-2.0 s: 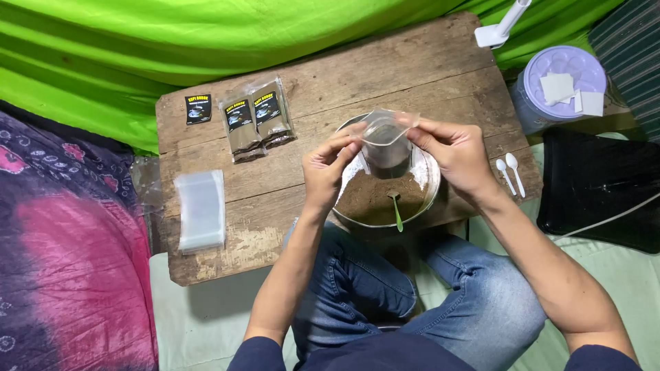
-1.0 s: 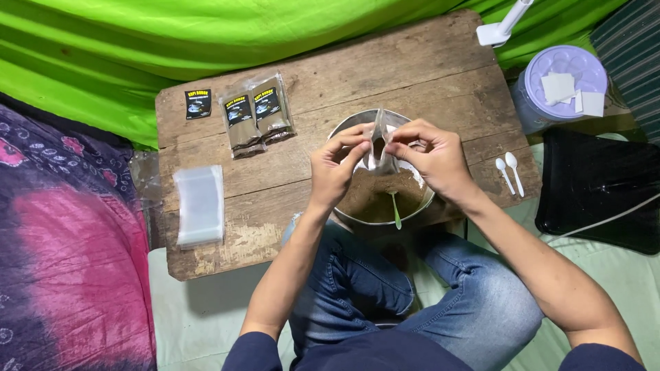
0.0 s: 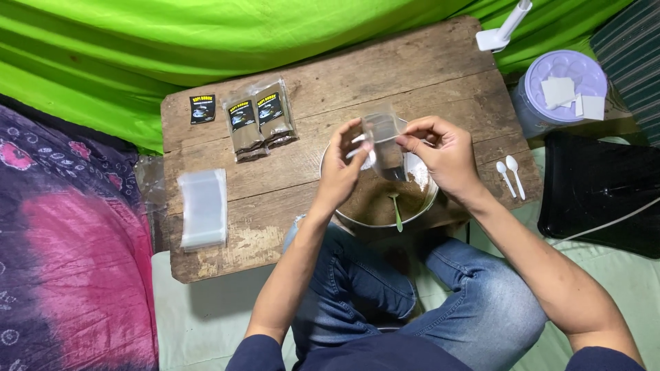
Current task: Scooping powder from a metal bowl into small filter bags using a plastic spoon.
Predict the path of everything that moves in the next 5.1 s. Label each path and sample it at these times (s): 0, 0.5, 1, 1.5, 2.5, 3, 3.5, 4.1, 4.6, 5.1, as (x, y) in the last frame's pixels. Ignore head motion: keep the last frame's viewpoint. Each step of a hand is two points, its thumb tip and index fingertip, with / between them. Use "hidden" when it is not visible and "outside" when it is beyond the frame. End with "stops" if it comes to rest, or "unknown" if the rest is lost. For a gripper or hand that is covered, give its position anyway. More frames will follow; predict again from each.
clear plastic pouch with black label: (384, 142) (377, 140) (347, 132) (350, 142) (358, 149) (351, 147) (352, 148) (351, 150) (359, 157) (355, 152)
long shiny greenish spoon: (397, 211) (397, 211) (397, 211) (398, 204) (400, 194) (392, 193) (398, 185) (396, 181) (399, 188) (394, 190)
left hand: (372, 147)/(359, 118) (391, 168)/(364, 117) (388, 165)/(339, 114) (385, 160)/(358, 120) (392, 174)/(365, 123) (388, 174)/(355, 119) (388, 177)/(355, 119) (387, 165)/(356, 122) (397, 184)/(369, 129) (390, 170)/(358, 128)
right hand: (401, 140)/(407, 131) (389, 154)/(394, 146) (396, 246)/(379, 210) (407, 211)/(389, 205) (408, 190)/(402, 185) (398, 191)/(392, 186) (408, 179)/(402, 172) (405, 176)/(400, 167) (408, 182)/(404, 175) (398, 189)/(395, 179)

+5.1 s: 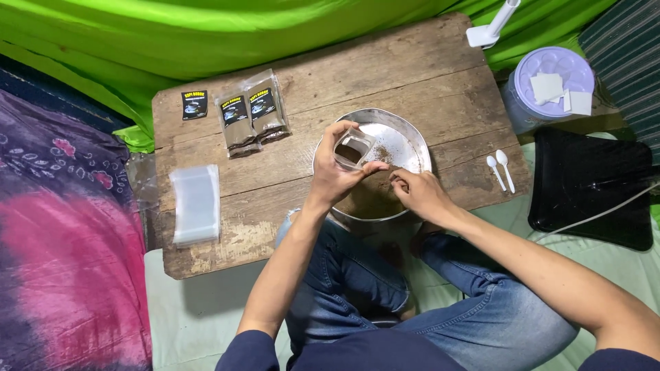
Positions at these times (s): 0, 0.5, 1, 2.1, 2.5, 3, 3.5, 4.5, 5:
clear plastic pouch with black label: (353, 149) (350, 146) (358, 148) (362, 149) (360, 152) (359, 150) (354, 148) (366, 151) (344, 150)
long shiny greenish spoon: (392, 187) (406, 169) (444, 115) (436, 124) (400, 175) (387, 187) (403, 164) (384, 137) (402, 159)
left hand: (388, 167)/(355, 125) (385, 165)/(352, 118) (383, 159)/(359, 124) (386, 159)/(365, 129) (389, 163)/(364, 129) (389, 158)/(361, 126) (386, 160)/(356, 123) (398, 170)/(367, 126) (371, 146)/(351, 125)
right hand: (395, 187)/(392, 177) (414, 165)/(409, 155) (470, 109)/(468, 101) (448, 116)/(448, 109) (409, 170)/(402, 162) (395, 180)/(385, 178) (409, 160)/(405, 151) (404, 125)/(402, 120) (414, 147)/(409, 141)

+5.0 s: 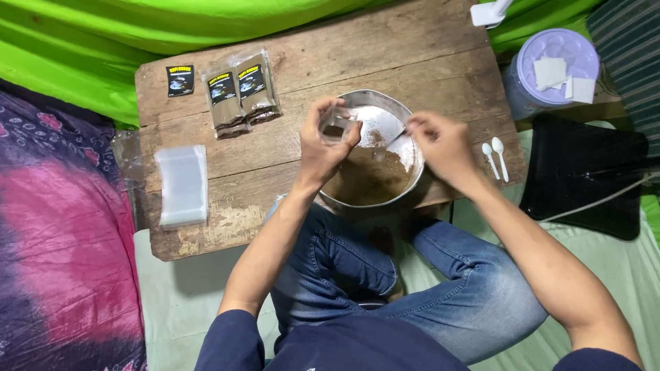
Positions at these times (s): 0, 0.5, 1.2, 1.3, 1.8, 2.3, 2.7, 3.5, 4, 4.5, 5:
clear plastic pouch with black label: (336, 126) (345, 130) (344, 128) (342, 126) (338, 125) (343, 122) (364, 129) (341, 135) (339, 129) (337, 126) (344, 130)
long shiny greenish spoon: (397, 137) (382, 151) (376, 165) (375, 167) (395, 148) (429, 96) (376, 116) (395, 145) (391, 161) (380, 171) (375, 171)
left hand: (365, 123)/(344, 99) (377, 140)/(349, 99) (374, 140)/(345, 101) (374, 138)/(343, 99) (376, 137)/(341, 98) (374, 144)/(344, 94) (392, 153)/(364, 102) (361, 133)/(350, 112) (368, 134)/(342, 101) (362, 135)/(328, 94) (370, 138)/(361, 108)
right hand: (410, 125)/(406, 118) (393, 148)/(390, 143) (382, 161)/(379, 158) (381, 164)/(379, 161) (402, 143)/(397, 137) (453, 84)/(451, 71) (389, 112)/(382, 103) (402, 139)/(399, 135) (396, 154)/(392, 149) (385, 167)/(380, 160) (381, 171)/(382, 174)

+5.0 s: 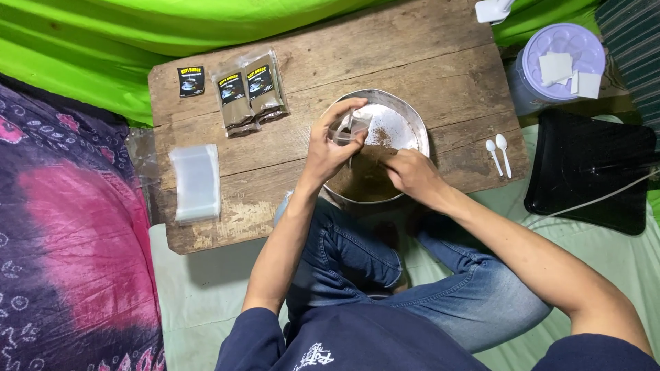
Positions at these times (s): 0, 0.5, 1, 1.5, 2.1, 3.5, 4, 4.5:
clear plastic pouch with black label: (349, 128) (351, 125) (351, 124) (346, 121) (361, 125) (355, 127) (356, 126) (366, 135)
long shiny greenish spoon: (381, 168) (379, 168) (385, 169) (405, 133) (424, 100) (399, 138) (380, 193) (386, 194)
left hand: (375, 135)/(366, 105) (372, 143)/(345, 94) (369, 138)/(356, 95) (367, 137)/(346, 96) (368, 149)/(358, 100) (366, 147)/(354, 98) (369, 147)/(355, 96) (376, 129)/(323, 97)
right hand: (387, 168)/(388, 171) (390, 163)/(385, 155) (397, 159)/(392, 155) (428, 123)/(423, 116) (450, 93)/(455, 78) (416, 132)/(414, 129) (381, 216)/(385, 197) (378, 185)/(377, 137)

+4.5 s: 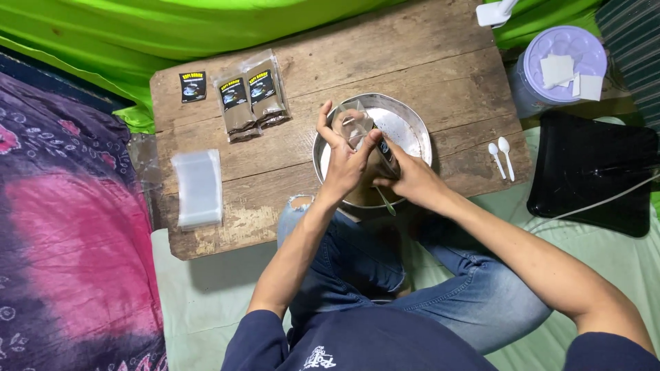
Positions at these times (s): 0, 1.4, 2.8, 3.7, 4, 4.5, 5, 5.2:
clear plastic pouch with black label: (369, 139) (376, 138) (384, 144) (372, 152) (381, 134) (385, 121) (380, 115) (383, 122)
left hand: (379, 133)/(327, 101) (378, 159)/(375, 126) (381, 152)/(383, 137) (383, 150)/(368, 117) (384, 149)/(373, 98) (373, 148)/(367, 90) (382, 146)/(381, 131) (367, 147)/(371, 132)
right hand: (381, 189)/(379, 141) (374, 163)/(379, 114) (378, 160)/(376, 111) (371, 162)/(376, 108) (385, 151)/(381, 135) (380, 142)/(378, 135) (387, 139)/(387, 126) (377, 144)/(382, 115)

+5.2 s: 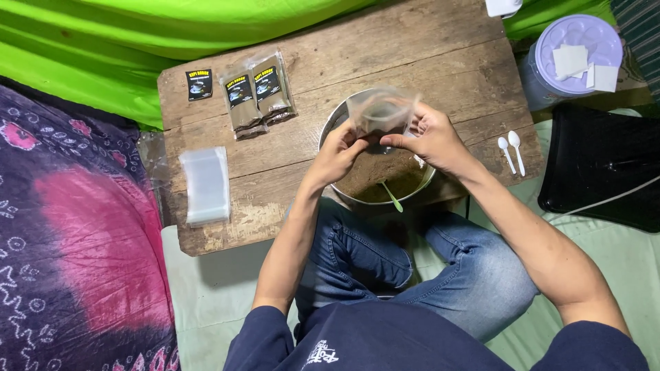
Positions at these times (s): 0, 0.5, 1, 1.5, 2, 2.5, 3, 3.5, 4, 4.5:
clear plastic pouch with black label: (382, 120) (372, 124) (376, 127) (375, 122) (386, 130) (375, 129) (378, 119) (383, 120) (380, 160) (370, 134)
left hand: (368, 145)/(370, 130) (381, 150)/(366, 116) (381, 143)/(366, 104) (375, 146)/(369, 107) (377, 146)/(378, 130) (365, 133)/(365, 124) (372, 135)/(369, 115) (391, 163)/(380, 141) (382, 153)/(377, 117) (376, 145)/(370, 121)
right hand: (376, 141)/(380, 112) (386, 146)/(400, 137) (393, 136)/(387, 135) (390, 138)/(384, 134) (384, 148)/(381, 143) (392, 139)/(390, 122) (396, 117)/(397, 109) (376, 156)/(376, 145) (378, 167)/(369, 124) (372, 162)/(374, 102)

